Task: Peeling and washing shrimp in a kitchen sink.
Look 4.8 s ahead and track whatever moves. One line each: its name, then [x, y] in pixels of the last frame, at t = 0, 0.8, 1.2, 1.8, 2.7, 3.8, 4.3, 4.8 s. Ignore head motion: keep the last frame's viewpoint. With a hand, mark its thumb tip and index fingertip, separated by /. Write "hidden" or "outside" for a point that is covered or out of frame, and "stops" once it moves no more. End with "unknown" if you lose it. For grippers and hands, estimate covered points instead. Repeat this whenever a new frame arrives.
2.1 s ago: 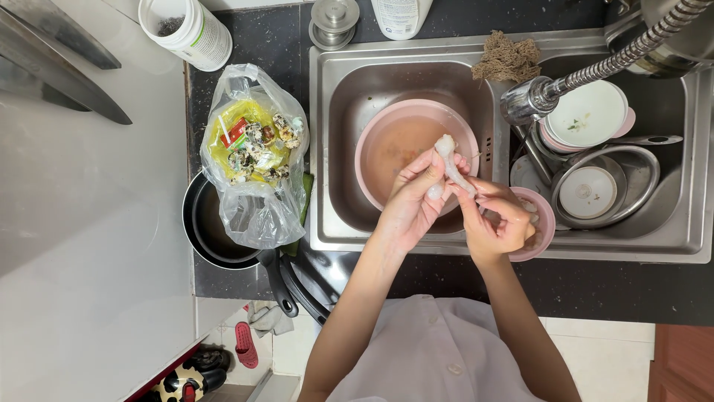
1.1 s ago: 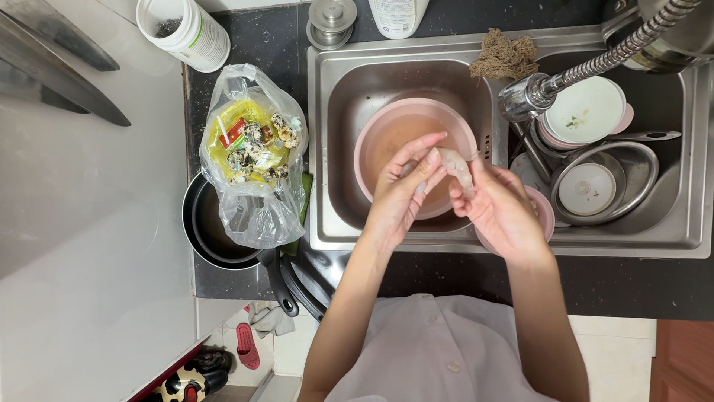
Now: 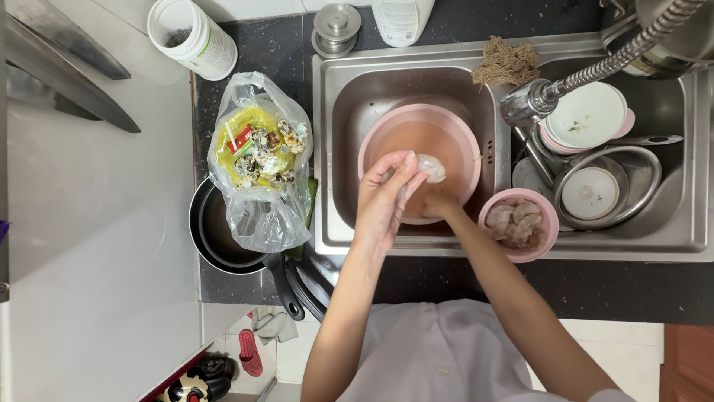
larger peeled raw shrimp: [431, 169] [408, 173] [423, 184] [495, 183] hidden hidden hidden hidden
smaller peeled raw shrimp: [402, 194] [388, 195] [383, 195] [401, 191] [437, 158] [450, 152] stops
left hand: [409, 159]/[415, 154] [394, 167]/[402, 170] [371, 174]/[390, 170] [402, 172]/[405, 164] [407, 136]/[431, 130] [441, 147]/[450, 133] stops
right hand: [421, 210]/[421, 198] [402, 177]/[396, 173] [425, 191]/[423, 182] [494, 182]/[486, 175] [449, 158]/[448, 142] [456, 160]/[463, 143] [455, 161]/[460, 146] [453, 164]/[458, 149]

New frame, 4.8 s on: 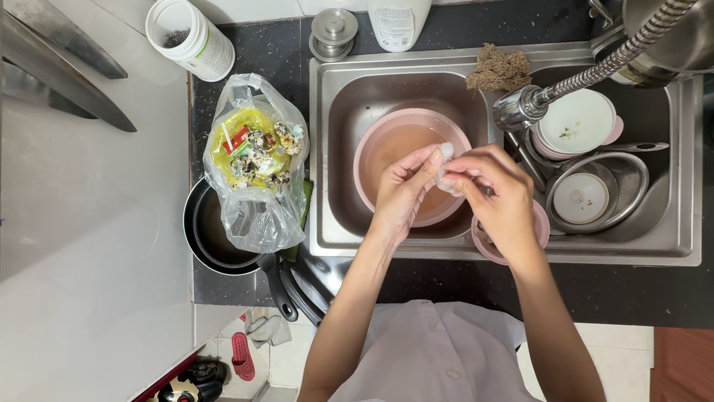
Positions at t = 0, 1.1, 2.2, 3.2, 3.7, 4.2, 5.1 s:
smaller peeled raw shrimp: [444, 168] [453, 168] [443, 166] [442, 173] [436, 177] [435, 191] [449, 166]
left hand: [436, 158]/[447, 148] [444, 164]/[453, 153] [438, 158]/[444, 148] [439, 165]/[441, 157] [423, 171]/[434, 160] [423, 178]/[434, 162] [436, 173]/[439, 158]
right hand: [447, 176]/[451, 162] [459, 161]/[467, 156] [465, 151]/[472, 144] [466, 149]/[482, 146] [433, 166]/[435, 164] [422, 182]/[429, 171] [481, 163]/[464, 158]

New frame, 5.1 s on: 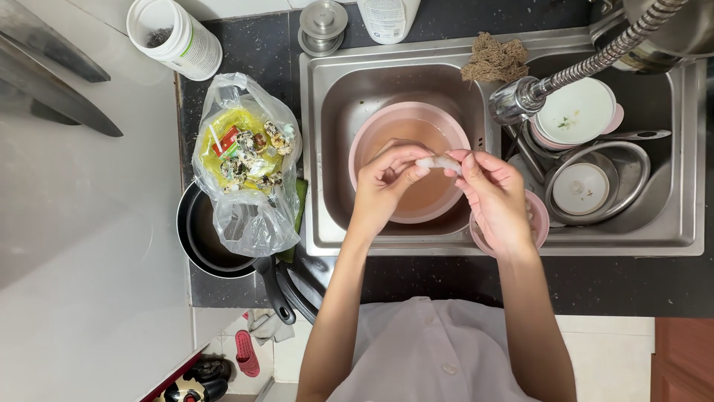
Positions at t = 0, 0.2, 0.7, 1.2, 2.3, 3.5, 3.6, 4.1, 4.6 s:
left hand: [424, 170]/[427, 155] [418, 167]/[421, 150] [419, 161]/[420, 149] [416, 147]/[415, 156] [416, 147]/[426, 165] [445, 176]/[449, 170] [441, 179]/[449, 168] [449, 173]/[457, 177] [447, 173]/[458, 178]
right hand: [470, 158]/[454, 153] [470, 159]/[448, 158] [463, 173]/[452, 158] [477, 169]/[451, 173] [469, 177]/[459, 177] [464, 175]/[464, 164] [465, 177]/[463, 166] [470, 179]/[470, 167] [467, 178]/[470, 167]

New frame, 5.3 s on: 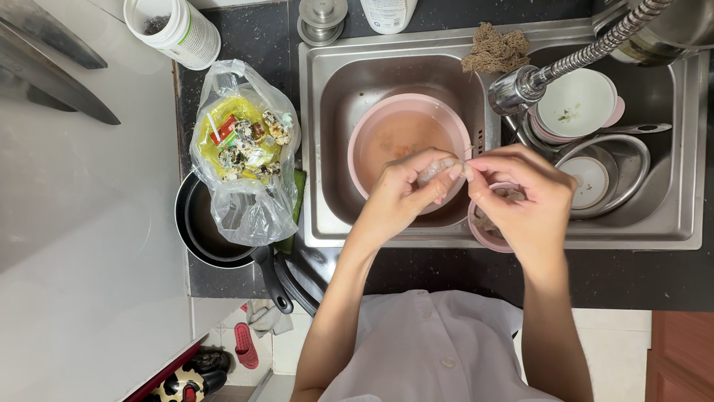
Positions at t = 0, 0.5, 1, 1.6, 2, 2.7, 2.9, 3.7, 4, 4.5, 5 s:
smaller peeled raw shrimp: [445, 166] [449, 162] [449, 163] [449, 166] [448, 166] [449, 181] [447, 180] [429, 170] [431, 166] [428, 164] [433, 163]
left hand: [457, 178]/[461, 171] [453, 173]/[463, 165] [452, 172]/[461, 168] [454, 177]/[462, 173] [456, 176]/[462, 169] [454, 186]/[463, 178] [457, 192]/[465, 178] [433, 174]/[442, 167] [435, 167]/[442, 163] [435, 165]/[440, 164] [438, 162]/[442, 161]
right hand: [470, 171]/[474, 158] [481, 166]/[478, 156] [477, 170]/[477, 158] [487, 166]/[488, 161] [472, 171]/[479, 160] [440, 169]/[437, 157] [462, 192]/[470, 178] [427, 168]/[427, 166] [462, 156]/[461, 143] [451, 168]/[452, 157] [457, 163]/[461, 153]

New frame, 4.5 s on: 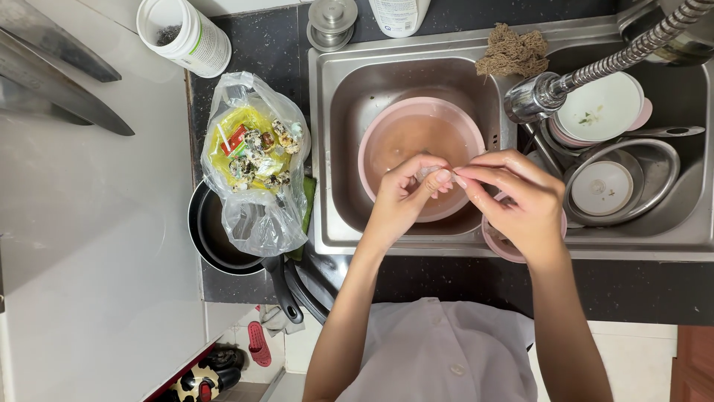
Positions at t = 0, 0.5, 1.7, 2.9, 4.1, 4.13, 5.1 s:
smaller peeled raw shrimp: [437, 173] [443, 172] [452, 170] [436, 171] [397, 186] [399, 186] [534, 166]
large pink plastic basin: [422, 159] [422, 159] [422, 159] [422, 159] [422, 159] [422, 159] [403, 160]
left hand: [445, 174]/[450, 172] [448, 170]/[452, 169] [458, 170]/[462, 163] [443, 173]/[450, 165] [389, 172]/[396, 168] [391, 171]/[398, 167] [374, 146]/[370, 142]
right hand: [462, 178]/[463, 167] [467, 172]/[471, 162] [474, 173]/[482, 162] [468, 160]/[468, 149] [421, 178]/[424, 164] [421, 173]/[422, 162] [535, 148]/[527, 146]

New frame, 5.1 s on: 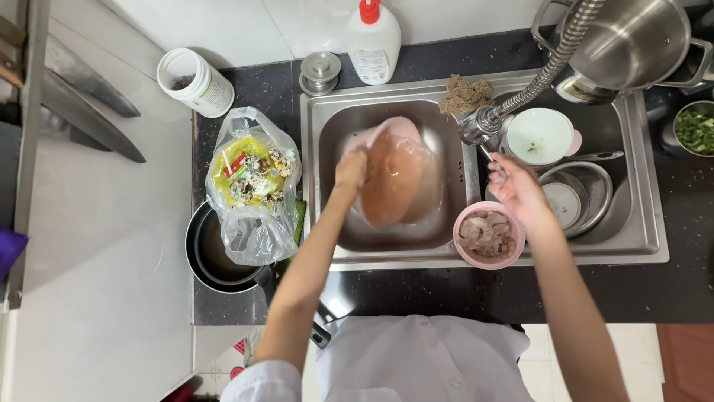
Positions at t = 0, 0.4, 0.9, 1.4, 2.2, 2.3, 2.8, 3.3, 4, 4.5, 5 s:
smaller peeled raw shrimp: [501, 174] [488, 182] [482, 186] hidden hidden hidden hidden hidden hidden hidden hidden
large pink plastic basin: [388, 172] [373, 147] [382, 134] [377, 178] [387, 221] [390, 229] [397, 225] [391, 192] [376, 189] [376, 189] [396, 191]
chrome faucet spray head with flexible hose: [480, 126] [480, 126] [480, 126] [480, 126] [480, 126] [480, 126] [480, 126] [471, 133] [436, 164] [449, 160] [434, 134]
left hand: [363, 165]/[360, 161] [364, 159]/[370, 142] [359, 160]/[368, 146] [331, 184]/[325, 187] [320, 240]/[319, 243] [320, 246]/[318, 248] [323, 242]/[321, 241] [340, 213]/[337, 208] [398, 214]/[371, 195] [433, 204]/[427, 193] [389, 168]/[381, 174]
right hand: [500, 159]/[494, 158] [483, 167]/[478, 165] [485, 181]/[477, 172] [498, 212]/[486, 202] [532, 51]/[552, 8] [534, 13]/outside [544, 24]/outside [461, 109]/[444, 113] [432, 158]/[439, 147] [445, 154]/[442, 149] [426, 139]/[425, 130]

